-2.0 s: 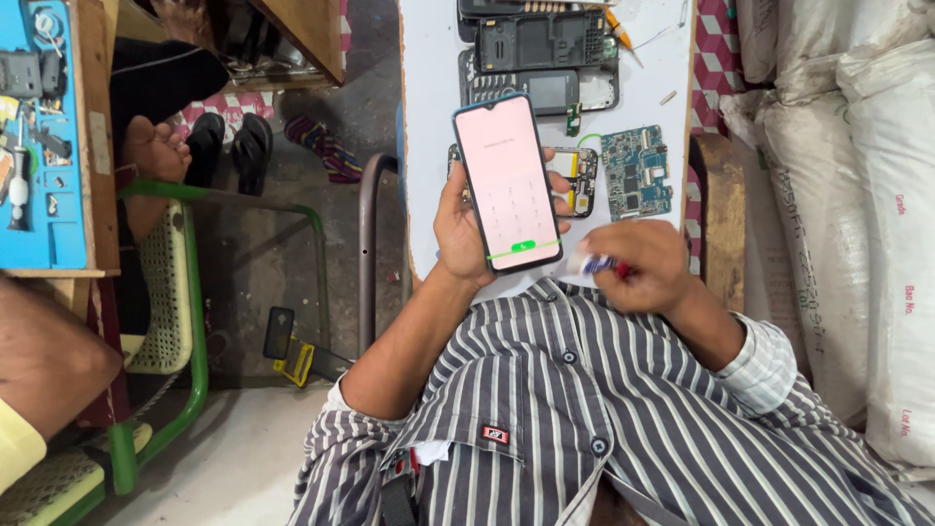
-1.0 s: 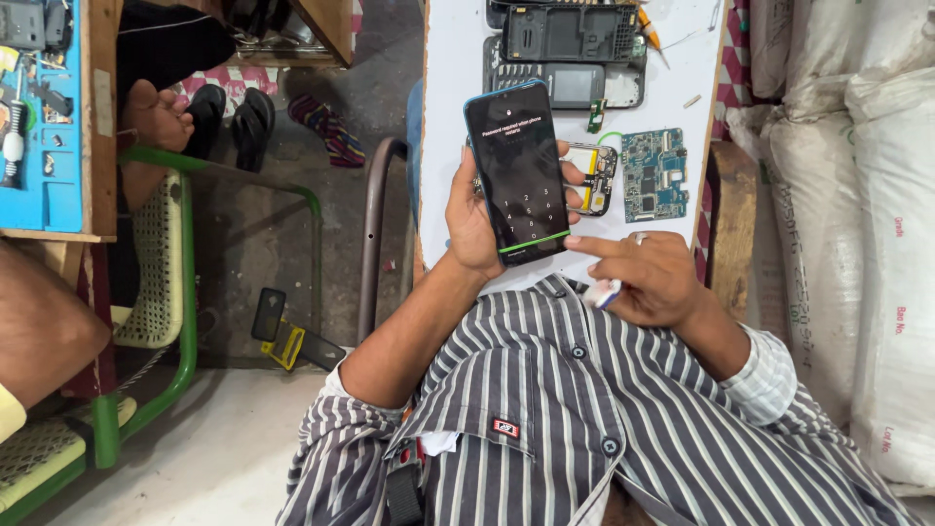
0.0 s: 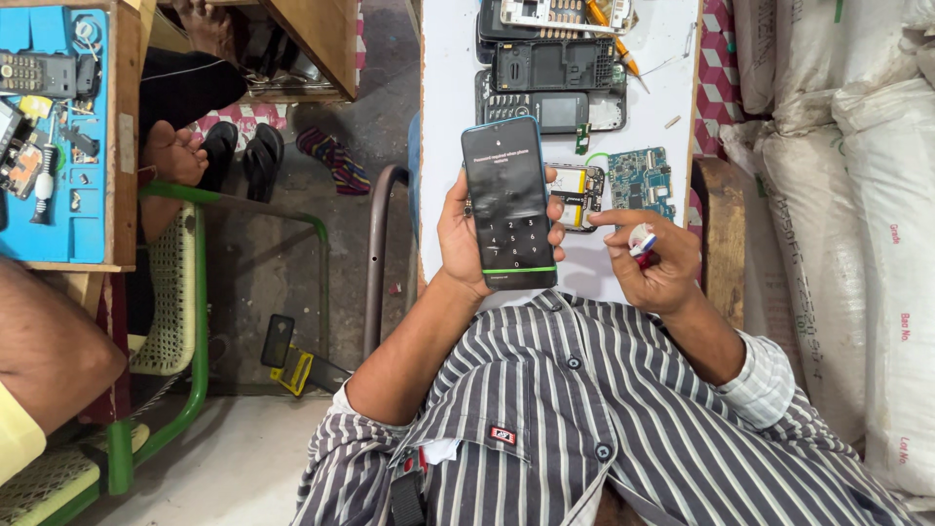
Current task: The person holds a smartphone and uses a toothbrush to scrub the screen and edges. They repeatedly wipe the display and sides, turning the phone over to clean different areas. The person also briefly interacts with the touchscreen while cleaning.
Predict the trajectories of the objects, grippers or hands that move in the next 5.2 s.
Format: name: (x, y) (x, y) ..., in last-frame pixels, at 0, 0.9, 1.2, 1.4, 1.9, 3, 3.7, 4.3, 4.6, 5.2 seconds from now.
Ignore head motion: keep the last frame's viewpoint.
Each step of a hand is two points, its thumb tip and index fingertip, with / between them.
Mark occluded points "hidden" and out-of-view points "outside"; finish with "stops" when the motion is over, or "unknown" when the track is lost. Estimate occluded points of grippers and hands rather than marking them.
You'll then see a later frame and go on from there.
blue smartphone with green rubber band: (510, 203) (529, 227) (534, 233) (531, 224) (532, 232) (528, 229) (533, 232) (534, 244) (535, 244) (537, 256)
blue, white and pink toothbrush: (643, 250) (606, 236) (558, 224) (542, 267) (586, 190) (565, 237) (575, 257) (638, 166) (635, 174) (635, 192)
left hand: (465, 167)/(552, 171) (506, 181)/(570, 212) (516, 197)/(570, 217) (509, 192)/(570, 216) (509, 197)/(569, 202) (518, 189)/(559, 227) (519, 194)/(560, 228) (525, 196)/(590, 216) (538, 201)/(590, 203) (549, 212)/(586, 201)
right hand: (610, 237)/(614, 240) (601, 240)/(592, 202) (584, 243)/(550, 205) (571, 270)/(531, 241) (597, 212)/(578, 171) (563, 239)/(535, 190) (545, 254)/(539, 200) (594, 174)/(586, 171) (590, 183)/(585, 170) (581, 212)/(591, 192)

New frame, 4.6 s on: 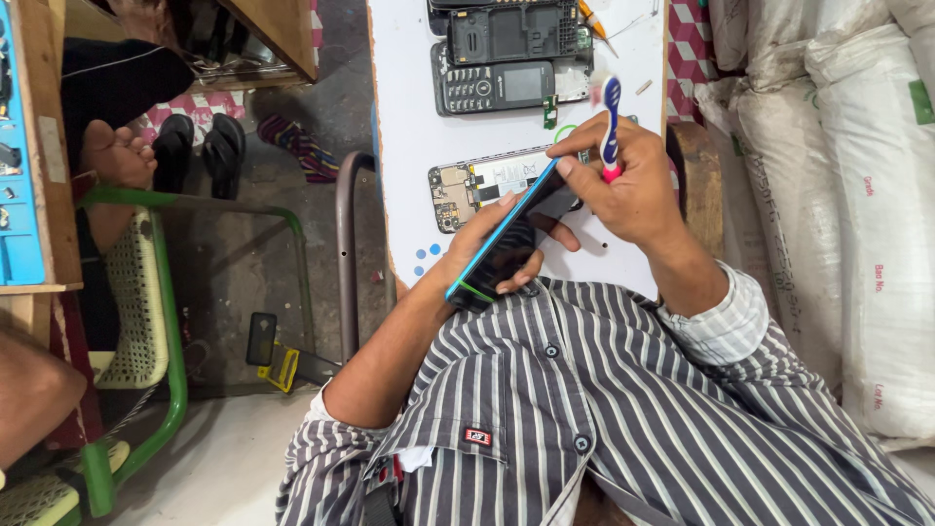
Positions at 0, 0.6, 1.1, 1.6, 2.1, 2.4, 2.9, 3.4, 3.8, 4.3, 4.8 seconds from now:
blue smartphone with green rubber band: (511, 232) (514, 245) (517, 241) (516, 249) (507, 261) (512, 262) (530, 242) (531, 205) stops
blue, white and pink toothbrush: (609, 152) (611, 170) (623, 157) (627, 153) (627, 173) (630, 180) (645, 162) (609, 187) (604, 186) (608, 178) (603, 179)
left hand: (511, 187)/(566, 184) (521, 200)/(562, 182) (525, 197)/(569, 189) (517, 223)/(574, 221) (489, 217)/(578, 240) (489, 218)/(574, 244) (508, 202)/(541, 175) (496, 185)/(495, 136) (496, 187)/(491, 140) (506, 184)/(516, 142) (506, 182)/(516, 143)
right hand: (563, 164)/(557, 150) (557, 195)/(566, 173) (579, 171)/(571, 167) (579, 180)/(575, 180) (576, 209)/(575, 203) (581, 214)/(584, 216) (604, 167)/(581, 168) (580, 220)/(582, 110) (579, 220)/(575, 112) (561, 216)/(575, 110) (557, 210)/(570, 110)

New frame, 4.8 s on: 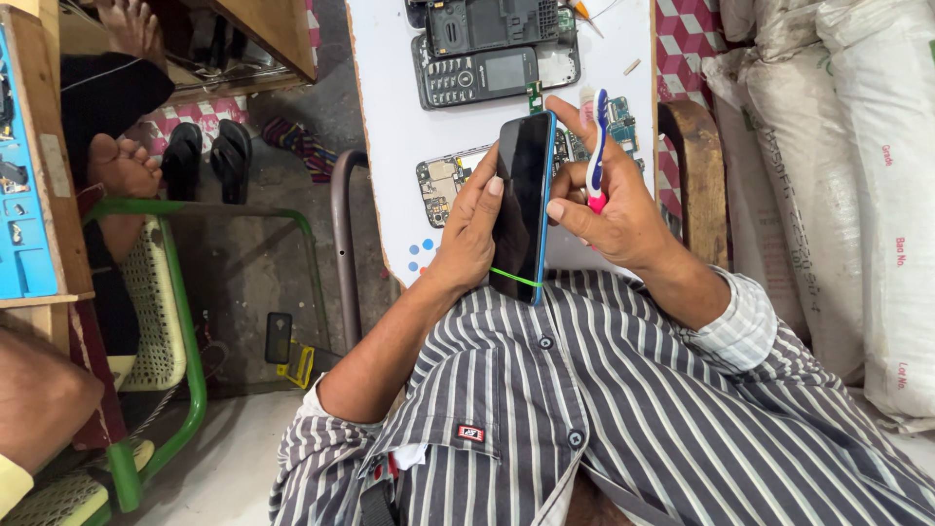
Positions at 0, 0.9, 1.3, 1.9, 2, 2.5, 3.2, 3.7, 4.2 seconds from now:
blue smartphone with green rubber band: (522, 207) (493, 170) stops
blue, white and pink toothbrush: (595, 174) (608, 194) (607, 190) (601, 187) stops
left hand: (497, 180)/(508, 139) (495, 178)/(435, 113) stops
right hand: (548, 208)/(558, 104) (566, 221)/(556, 210) (564, 219)/(559, 211) (559, 217)/(555, 212) (560, 218)/(556, 212) (556, 213)/(552, 213) (558, 216)/(552, 219) (558, 223)/(556, 217) (556, 213)/(550, 217)

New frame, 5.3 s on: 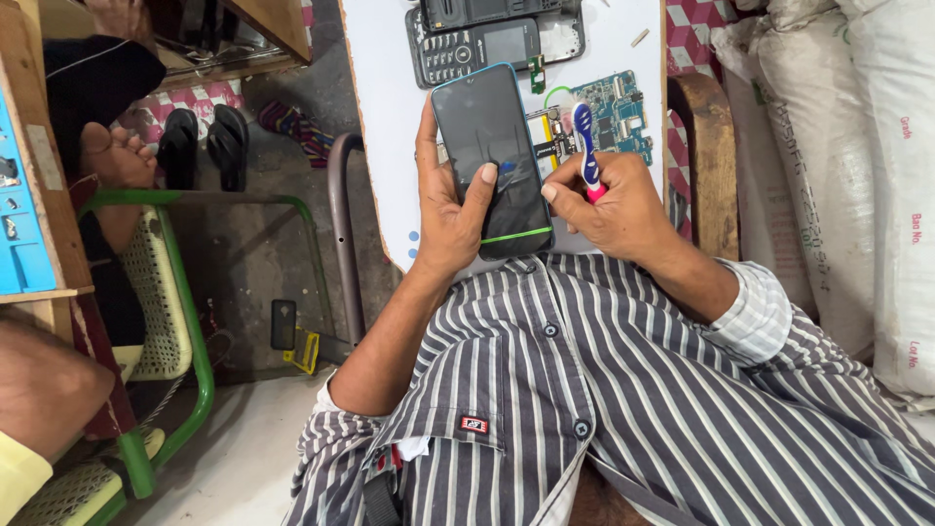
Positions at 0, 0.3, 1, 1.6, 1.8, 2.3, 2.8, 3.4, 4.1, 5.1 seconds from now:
blue smartphone with green rubber band: (491, 161) (486, 158) (468, 157) (466, 155) (466, 157) (466, 156) (467, 159) (458, 153) (462, 152) (494, 181)
blue, white and pink toothbrush: (590, 169) (592, 176) (596, 189) (600, 185) (612, 174) (598, 192) (595, 179) (591, 174) (594, 174) (616, 191)
left hand: (489, 168)/(431, 101) (481, 161)/(426, 96) (476, 175)/(370, 133) (465, 166)/(380, 121) (462, 169)/(382, 119) (461, 167)/(387, 114) (468, 169)/(376, 117) (458, 165)/(365, 121) (459, 159)/(385, 115) (473, 198)/(395, 145)
right hand: (547, 189)/(549, 196) (551, 196)/(545, 197) (548, 193)/(548, 179) (564, 186)/(562, 195) (584, 179)/(576, 188) (557, 218)/(545, 210) (554, 204)/(549, 206) (550, 206)/(538, 197) (550, 195)/(541, 197) (580, 210)/(573, 207)

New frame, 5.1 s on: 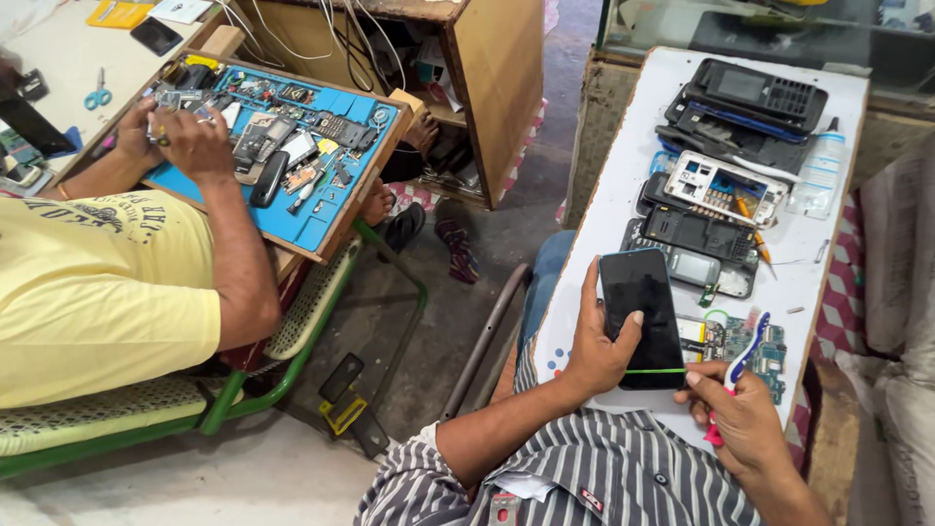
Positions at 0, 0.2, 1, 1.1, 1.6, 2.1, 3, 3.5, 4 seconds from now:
blue smartphone with green rubber band: (643, 319) (639, 318) (651, 321) (651, 318) (675, 312) (665, 311) stops
blue, white and pink toothbrush: (732, 377) (731, 379) (737, 379) (741, 379) (766, 384) (761, 382) (758, 376) stops
left hand: (637, 318)/(596, 259) (635, 316)/(591, 258) (653, 321)/(643, 283) (659, 317)/(647, 280) (682, 308)/(679, 266) (672, 306)/(669, 273) (670, 305)/(672, 271) (674, 304)/(679, 269) (678, 302)/(682, 268)
right hand: (694, 378)/(687, 373) (694, 379)/(688, 371) (702, 376)/(693, 368) (709, 376)/(697, 367) (731, 378)/(724, 366) (720, 381)/(712, 361) (718, 375)/(713, 361) (717, 375)/(710, 360) (716, 372)/(710, 353)

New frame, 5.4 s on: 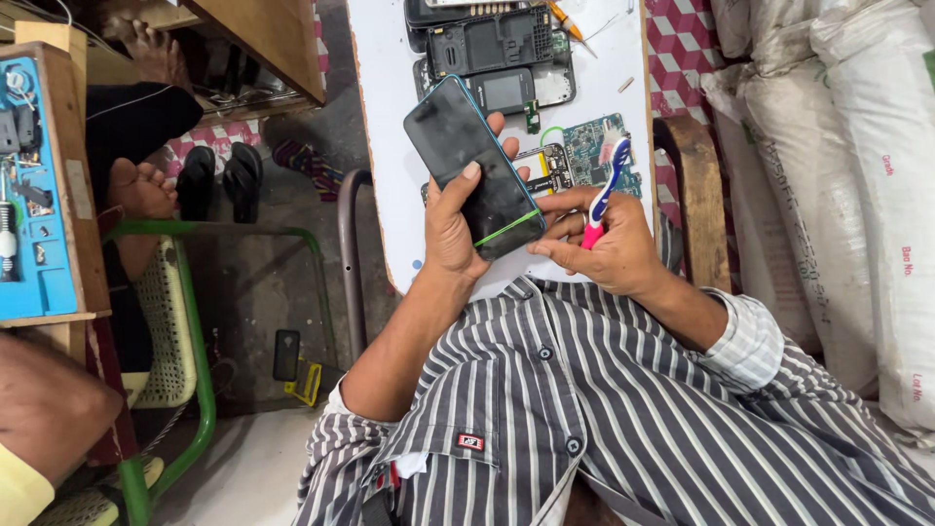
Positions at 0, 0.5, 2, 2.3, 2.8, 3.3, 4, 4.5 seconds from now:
blue, white and pink toothbrush: (598, 209) (596, 233) (608, 213) (627, 192) (601, 224) (608, 195) (601, 190) (599, 186)
left hand: (478, 165)/(473, 118) (473, 166)/(466, 117) (470, 171)/(457, 115) (472, 177)/(477, 122) (492, 175)/(504, 132) (487, 175)/(490, 130) stops
right hand: (542, 249)/(539, 206) (540, 232)/(545, 214) (577, 226)/(570, 226) (582, 193)/(580, 197) (548, 210)/(547, 203) (555, 210)/(548, 205) (551, 212)/(548, 211) (551, 217)/(548, 214)

